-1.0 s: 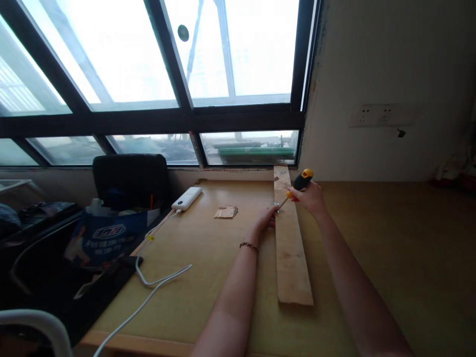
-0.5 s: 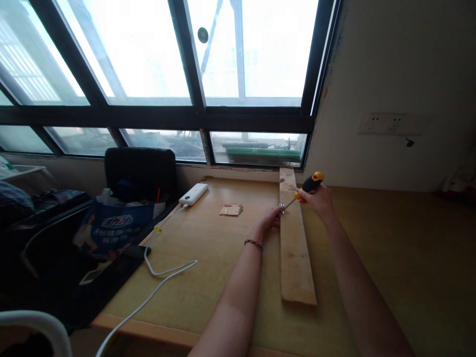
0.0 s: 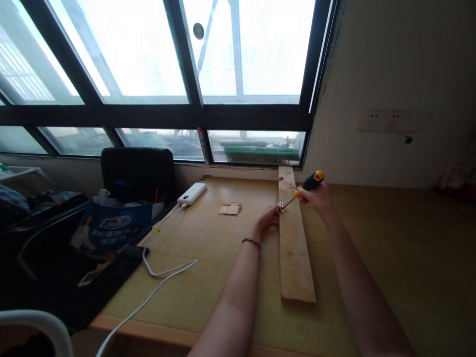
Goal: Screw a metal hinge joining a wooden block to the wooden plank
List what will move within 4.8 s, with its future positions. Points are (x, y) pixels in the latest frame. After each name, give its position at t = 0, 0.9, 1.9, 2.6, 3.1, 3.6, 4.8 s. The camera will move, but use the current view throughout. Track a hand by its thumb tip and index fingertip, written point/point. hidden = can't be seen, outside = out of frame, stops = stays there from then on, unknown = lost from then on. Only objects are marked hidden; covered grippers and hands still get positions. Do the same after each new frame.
yellow and black screwdriver: (309, 184) (307, 185) (323, 186) (319, 224) (319, 226) (318, 221) (318, 221)
right hand: (297, 189)/(299, 190) (295, 193)/(300, 190) (315, 189)/(316, 182) (322, 225)/(312, 219) (326, 226)/(313, 219) (327, 216)/(320, 207) (289, 207)/(286, 202)

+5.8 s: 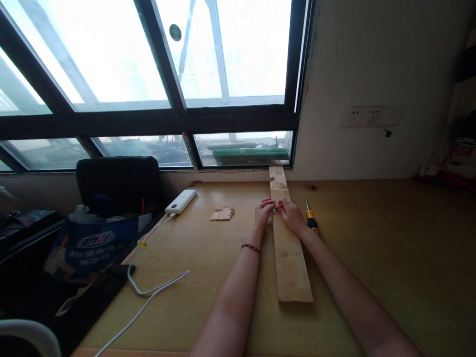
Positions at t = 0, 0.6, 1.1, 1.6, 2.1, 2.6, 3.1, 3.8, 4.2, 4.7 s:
left hand: (275, 205)/(274, 202) (276, 204)/(275, 202) (257, 200)/(255, 199) (275, 215)/(272, 210) (275, 212)/(275, 209) (275, 213)/(274, 209) (276, 214)/(275, 210) (275, 213)/(275, 208) (276, 213)/(278, 211) (279, 216)/(275, 217)

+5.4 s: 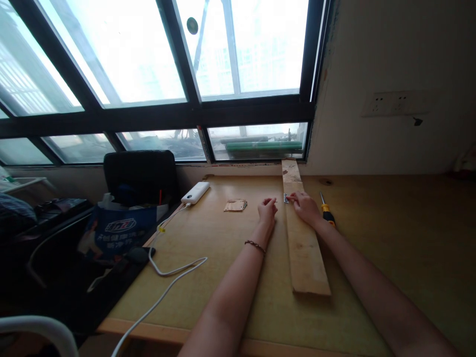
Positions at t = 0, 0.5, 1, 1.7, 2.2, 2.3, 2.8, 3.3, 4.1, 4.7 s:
small metal hinge: (286, 198) (286, 198) (287, 198) (287, 198) (287, 198) (287, 198) (287, 199) (286, 199) (283, 208) (281, 216)
left hand: (277, 197)/(273, 201) (272, 199)/(273, 198) (274, 204)/(275, 205) (281, 208)/(285, 204) (279, 210)/(282, 211) (277, 211)/(282, 211) (258, 209)/(253, 207) (280, 205)/(282, 198) (286, 218)/(291, 210) (287, 225)/(287, 220)
right hand: (296, 201)/(292, 198) (295, 200)/(292, 198) (296, 200)/(292, 197) (297, 201)/(292, 197) (296, 200)/(292, 198) (297, 200)/(292, 197) (296, 201)/(292, 198) (296, 201)/(291, 197) (295, 201)/(289, 198) (319, 219)/(320, 209)

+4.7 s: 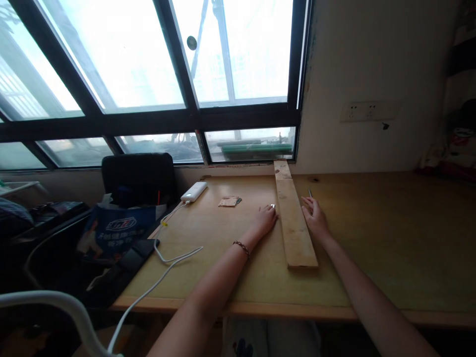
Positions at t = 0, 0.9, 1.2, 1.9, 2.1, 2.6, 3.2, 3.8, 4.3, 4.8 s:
small metal hinge: (272, 207) (274, 213) (282, 218) (286, 220) (285, 220) stops
left hand: (277, 215)/(277, 211) (272, 209)/(273, 214) (280, 215)/(281, 222) (285, 222)/(290, 221) (286, 223)/(290, 221) (285, 223)/(291, 222) (287, 223)/(293, 225) (287, 227)/(292, 229) (285, 222)/(286, 223) (282, 220)/(282, 216)
right hand: (303, 207)/(304, 199) (286, 217)/(284, 212) (283, 221)/(279, 219) (288, 217)/(285, 216) stops

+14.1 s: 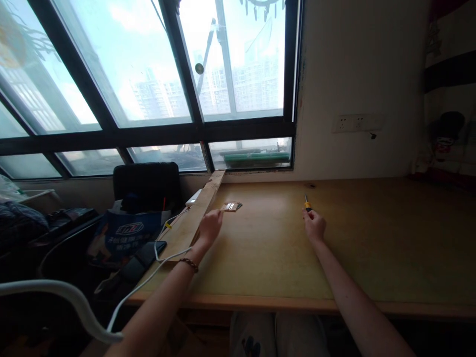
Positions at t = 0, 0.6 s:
left hand: (223, 213)/(221, 215) (282, 222)/(279, 235)

